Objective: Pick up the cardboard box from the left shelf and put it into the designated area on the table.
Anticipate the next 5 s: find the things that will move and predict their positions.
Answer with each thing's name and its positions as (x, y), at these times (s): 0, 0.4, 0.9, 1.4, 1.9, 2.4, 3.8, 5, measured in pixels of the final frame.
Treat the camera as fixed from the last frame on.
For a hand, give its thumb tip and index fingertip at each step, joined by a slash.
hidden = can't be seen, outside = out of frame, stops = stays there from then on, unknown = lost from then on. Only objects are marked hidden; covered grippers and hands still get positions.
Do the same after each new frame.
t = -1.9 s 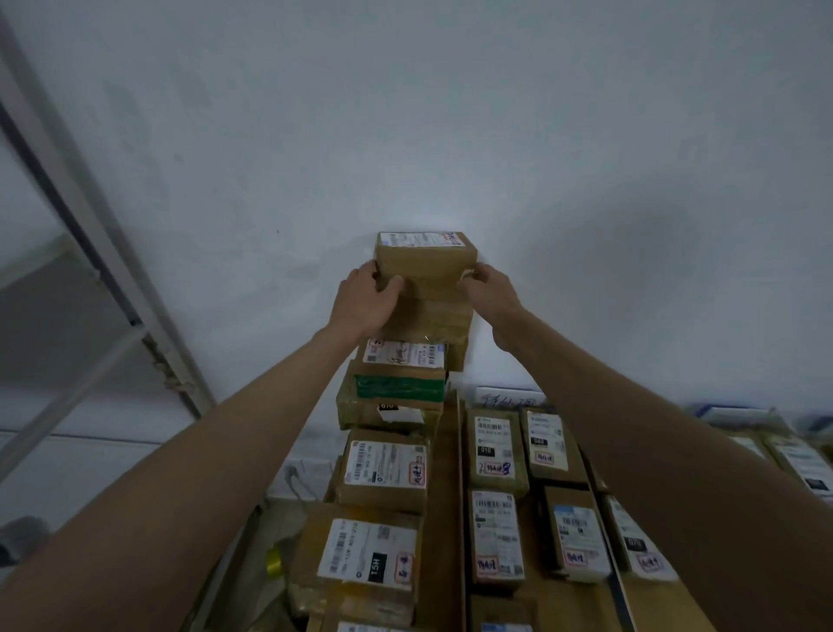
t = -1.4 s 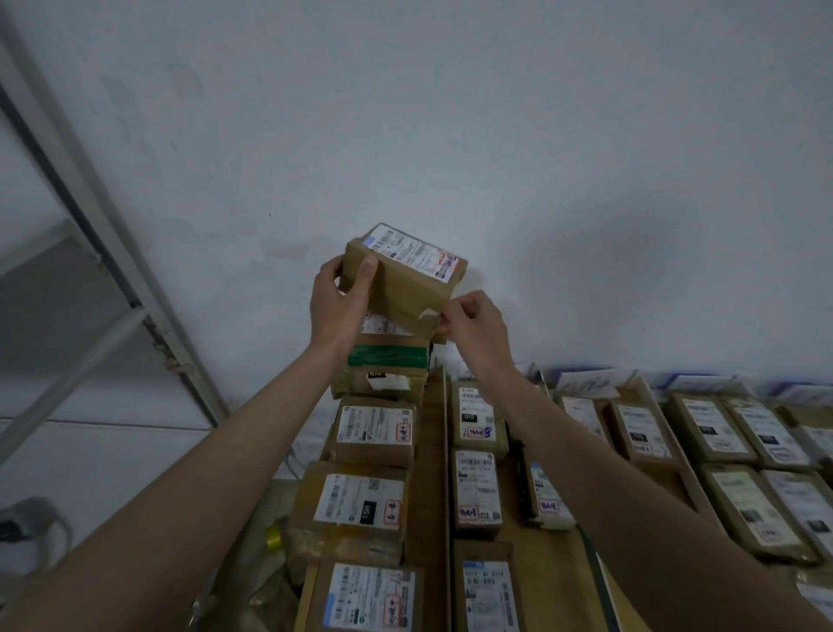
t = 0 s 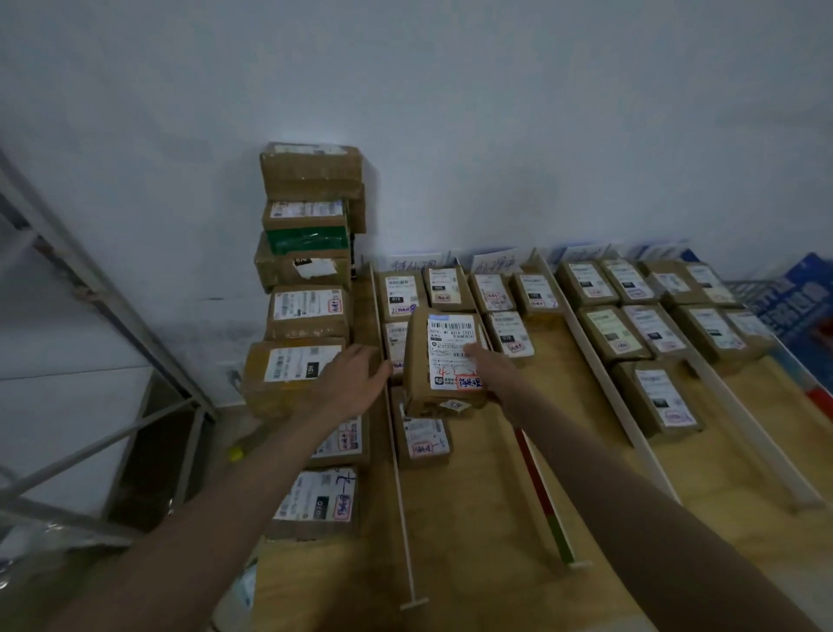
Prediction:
brown cardboard box with long white label: (444, 361) (499, 408) (480, 408) stops
brown cardboard box with handwritten numbers: (312, 171) (312, 171) (312, 171) (312, 171) (312, 171) (312, 171) (371, 255) (781, 494)
left hand: (388, 357)/(375, 353) (425, 402)/(412, 386) (423, 407)/(411, 395) (427, 413)/(413, 401) (371, 331)/(357, 319) (283, 226)/(269, 214) (337, 212)/(322, 203) (694, 456)/(668, 415)
right hand: (465, 347)/(455, 362) (517, 396)/(512, 404) (497, 396)/(493, 407) (498, 391)/(500, 397) (466, 310)/(467, 298) (380, 211)/(390, 197) (402, 250)/(407, 264) (826, 516)/(813, 538)

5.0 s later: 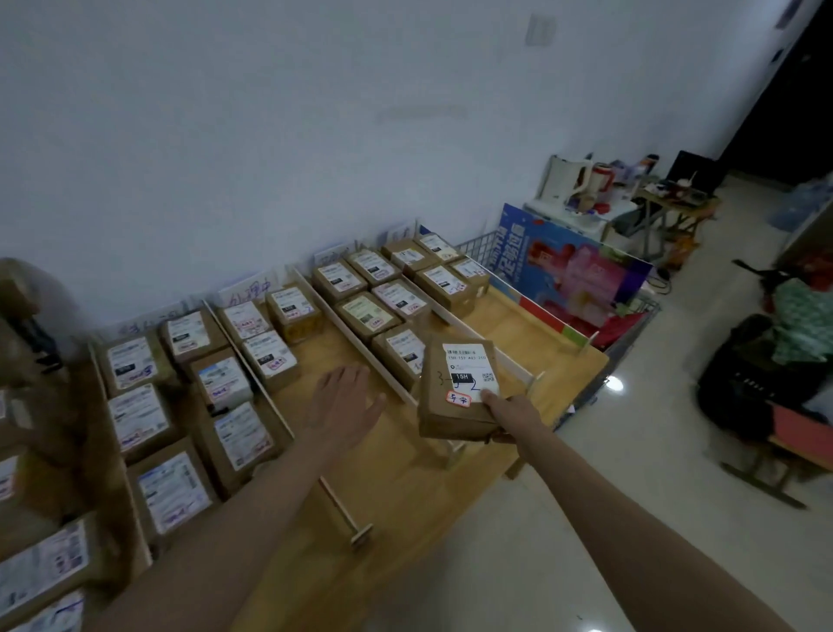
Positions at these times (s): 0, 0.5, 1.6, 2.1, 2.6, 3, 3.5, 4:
brown cardboard box with handwritten numbers: (459, 387) (551, 361) (515, 311) (497, 325) (491, 325) stops
left hand: (385, 390)/(367, 366) (483, 361)/(463, 345) (477, 310)/(459, 304) (480, 320)/(460, 318) (480, 319)/(459, 317) (472, 314)/(452, 314) (422, 300)/(391, 296) (328, 400)/(277, 402)
right hand: (484, 389)/(491, 408) (577, 367)/(578, 383) (533, 312)/(532, 317) (517, 322)/(517, 325) (512, 324)/(512, 328) (501, 290)/(501, 289) (451, 251)/(437, 240) (375, 319)/(354, 299)

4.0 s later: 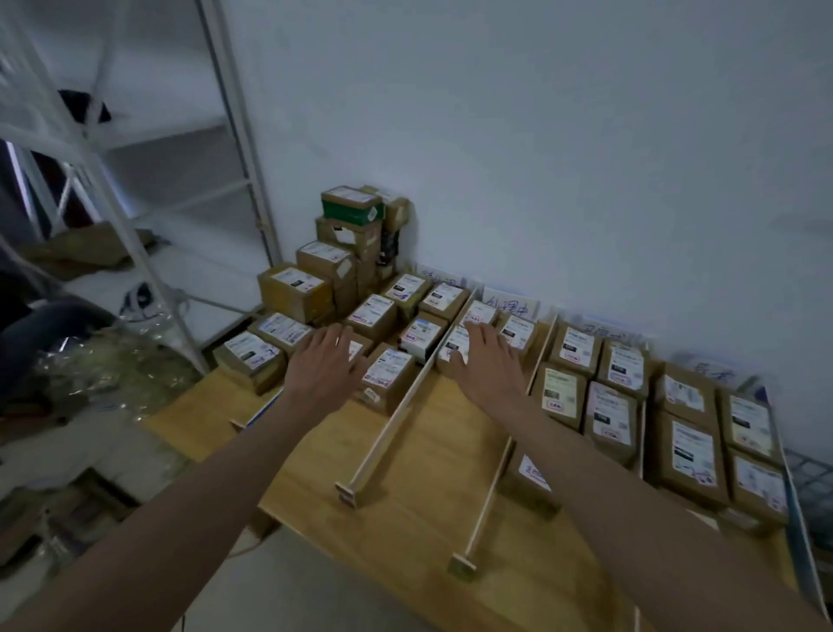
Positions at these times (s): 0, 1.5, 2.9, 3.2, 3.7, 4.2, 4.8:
cardboard box with green tape: (351, 205) (351, 205) (330, 219) (334, 227) (341, 247) (368, 289) (426, 404)
left hand: (363, 354)/(347, 328) (296, 213)/(294, 204) (293, 191)/(301, 215) (304, 204)/(308, 236) (320, 230)/(321, 252) (347, 270)/(351, 297) (404, 382)/(402, 415)
right hand: (457, 347)/(468, 324) (342, 226)/(356, 223) (350, 199)/(352, 199) (348, 200)/(351, 200) (368, 250)/(381, 250) (396, 311)/(413, 304) (477, 464)/(503, 448)

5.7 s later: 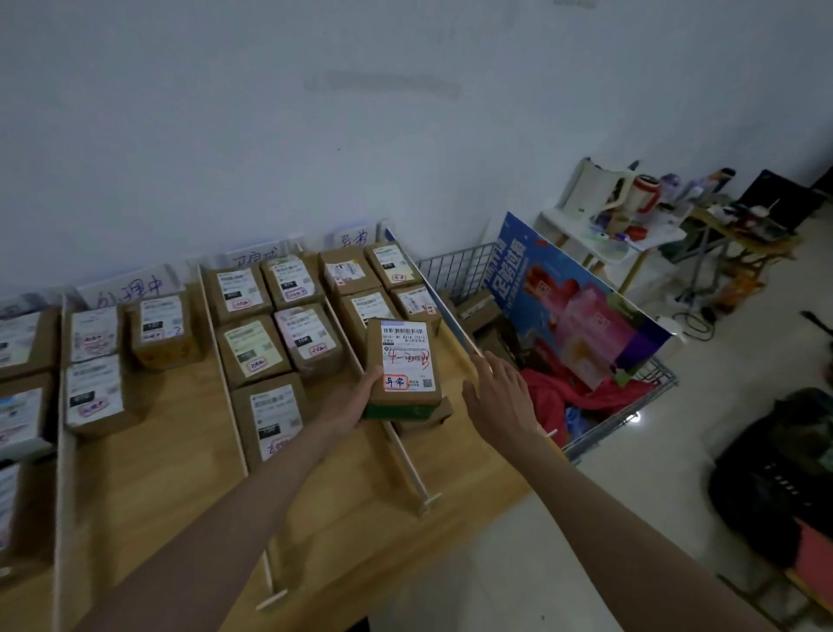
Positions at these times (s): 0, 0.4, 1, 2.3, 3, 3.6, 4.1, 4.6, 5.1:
cardboard box with green tape: (402, 367) (446, 348) (460, 348) (457, 354) stops
left hand: (381, 364)/(388, 394) (438, 342)/(441, 361) (459, 343)/(454, 367) (446, 361)/(428, 366) (333, 407)/(303, 408) outside outside outside outside
right hand: (469, 379)/(475, 353) (506, 338)/(502, 321) (529, 318)/(522, 306) (506, 322)/(497, 312) (405, 333)/(391, 314) (156, 528)/(135, 493) outside outside outside

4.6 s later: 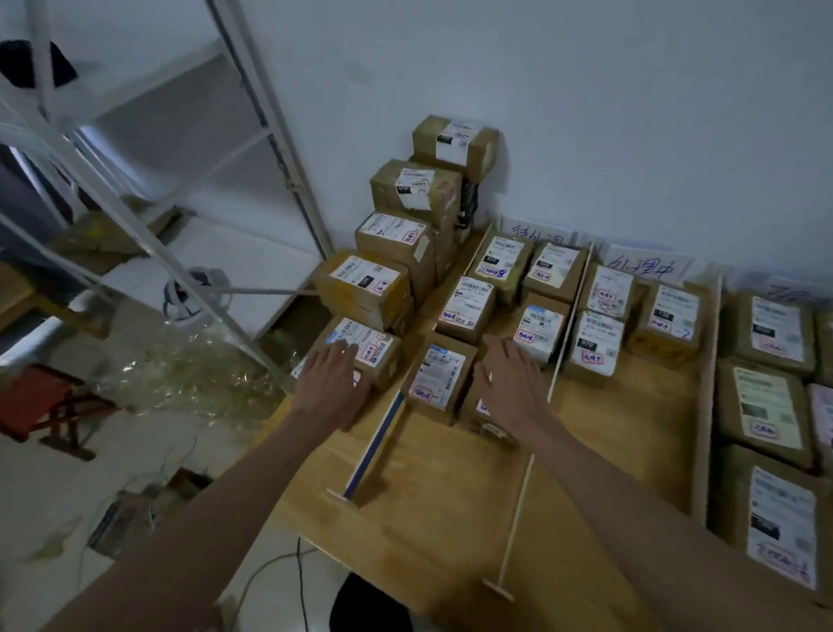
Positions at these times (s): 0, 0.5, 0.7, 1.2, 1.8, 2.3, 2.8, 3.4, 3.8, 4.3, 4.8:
cardboard box with yellow tape: (363, 287) (363, 287) (364, 286) (350, 288) (348, 309) (431, 364) (610, 554) outside outside outside outside
left hand: (369, 365)/(353, 341) (326, 282)/(316, 264) (331, 267)/(316, 258) (316, 260)/(308, 255) (322, 257)/(327, 248) (378, 335)/(383, 330) (516, 491)/(518, 454) outside/(773, 606) outside outside outside
right hand: (482, 361)/(488, 336) (397, 308)/(412, 301) (389, 293)/(400, 289) (368, 288)/(385, 278) (349, 307)/(355, 318) (440, 385)/(432, 405) (649, 619)/outside outside outside outside outside

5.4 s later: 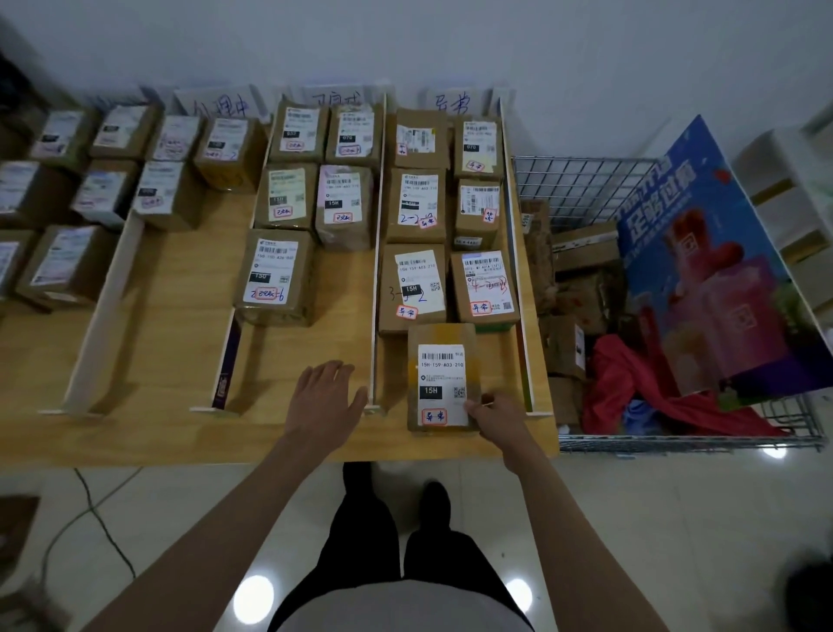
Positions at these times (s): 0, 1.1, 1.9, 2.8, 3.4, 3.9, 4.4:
cardboard box with yellow tape: (442, 378) (417, 372) (414, 377) (414, 377) hidden hidden hidden
left hand: (362, 384)/(352, 362) (352, 384)/(344, 365) (349, 371)/(338, 352) outside outside outside outside
right hand: (468, 400)/(466, 401) (437, 397)/(445, 396) (457, 354)/(468, 342) (115, 323)/(123, 283) outside outside outside

